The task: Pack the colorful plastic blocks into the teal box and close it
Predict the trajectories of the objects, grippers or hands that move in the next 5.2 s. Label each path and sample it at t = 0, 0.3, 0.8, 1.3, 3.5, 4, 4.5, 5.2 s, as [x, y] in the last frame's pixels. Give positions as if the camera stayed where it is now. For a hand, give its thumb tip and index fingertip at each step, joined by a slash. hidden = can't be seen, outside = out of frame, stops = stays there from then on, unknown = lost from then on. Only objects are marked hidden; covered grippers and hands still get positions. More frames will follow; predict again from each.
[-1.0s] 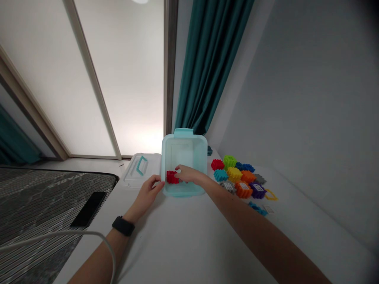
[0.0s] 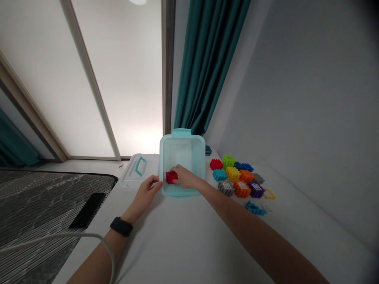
stack of red plastic blocks: [216, 163] [216, 163] [216, 163] hidden hidden [215, 160] [227, 166] [178, 169]
left hand: [163, 182]/[161, 184] [163, 183]/[162, 184] [164, 183]/[163, 182] [163, 184]/[160, 172] [168, 173]/[173, 160] [168, 172]/[173, 161] [168, 180]/[174, 172] [174, 195]/[181, 192]
right hand: [173, 181]/[169, 176] [176, 179]/[170, 171] [202, 174]/[195, 171] [211, 164]/[207, 159] unknown

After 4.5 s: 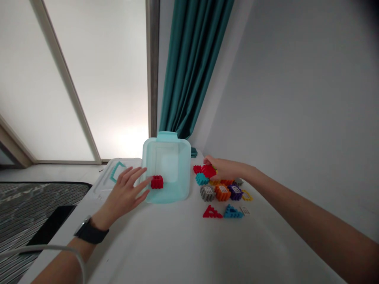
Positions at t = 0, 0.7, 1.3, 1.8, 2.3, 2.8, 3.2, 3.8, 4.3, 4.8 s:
stack of red plastic blocks: [208, 170] [158, 175] stops
left hand: [145, 189]/[153, 180] [153, 205]/[160, 200] [152, 202]/[158, 199] [151, 201]/[157, 200] [151, 201]/[157, 200] [151, 201]/[157, 200] [151, 201]/[158, 200] [151, 201]/[158, 200] [152, 200]/[159, 199] [153, 199]/[160, 197]
right hand: [211, 180]/[204, 167] [161, 183]/[158, 171] [157, 181]/[154, 174] [157, 176]/[154, 173] [161, 176]/[160, 170] [160, 180]/[155, 180] [159, 180]/[155, 177] [179, 188]/[172, 182] [204, 172]/[200, 173] [202, 168]/[200, 167]

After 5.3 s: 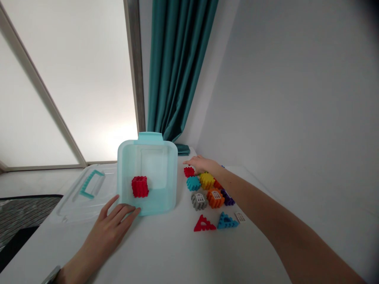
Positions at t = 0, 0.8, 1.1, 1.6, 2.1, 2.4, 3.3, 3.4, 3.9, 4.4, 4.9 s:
stack of red plastic blocks: [189, 171] [188, 171] [188, 171] [188, 168] [193, 174] [188, 185] [142, 172] [141, 173] [140, 177] stops
right hand: [192, 174]/[184, 163] [193, 176]/[181, 168] [193, 176]/[182, 168] [193, 172]/[183, 163] [199, 181]/[184, 168] [194, 196]/[175, 179] [145, 183]/[142, 167] [145, 184]/[142, 168] [144, 182]/[140, 171] [147, 171]/[138, 175] [146, 173]/[136, 180]

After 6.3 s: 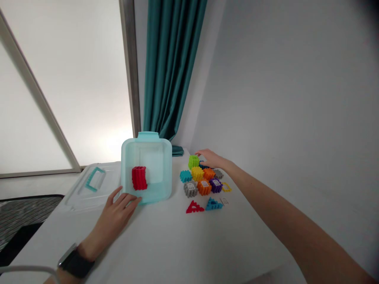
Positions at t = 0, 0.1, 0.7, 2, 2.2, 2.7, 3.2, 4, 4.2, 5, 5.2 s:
stack of lime green plastic blocks: [194, 159] [194, 159] [193, 161] [188, 167] [181, 177] [147, 185] [151, 185] stops
right hand: [201, 164]/[194, 156] [200, 165]/[192, 154] [197, 168]/[188, 154] [190, 178]/[182, 168] [184, 190]/[172, 177] [152, 197]/[147, 186] [154, 195]/[153, 188] [153, 193]/[147, 183] [151, 193]/[148, 182] [147, 167]/[150, 162] [146, 175]/[151, 170]

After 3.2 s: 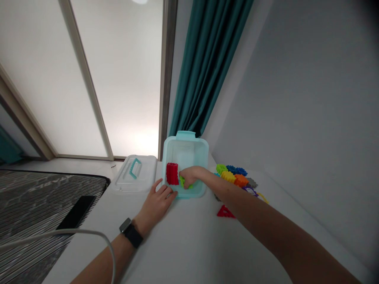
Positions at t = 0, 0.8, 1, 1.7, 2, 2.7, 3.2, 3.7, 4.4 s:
right hand: [186, 191]/[184, 185] [185, 189]/[178, 180] [183, 189]/[179, 178] [181, 164]/[183, 159] [180, 171]/[182, 167] [189, 165]/[183, 167] [187, 168]/[182, 168] unknown

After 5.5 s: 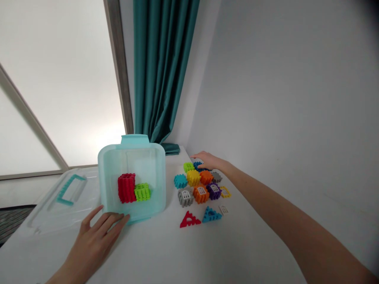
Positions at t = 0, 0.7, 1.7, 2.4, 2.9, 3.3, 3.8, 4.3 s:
stack of lime green plastic blocks: [188, 167] [188, 167] [186, 165] [188, 160] [184, 168] [146, 202] [134, 177] [136, 181]
right hand: [198, 168]/[190, 159] [194, 172]/[182, 163] [189, 172]/[182, 166] [191, 167]/[184, 161] [186, 181]/[176, 169] [149, 225]/[131, 198] [134, 190]/[136, 177] [143, 191]/[143, 180]

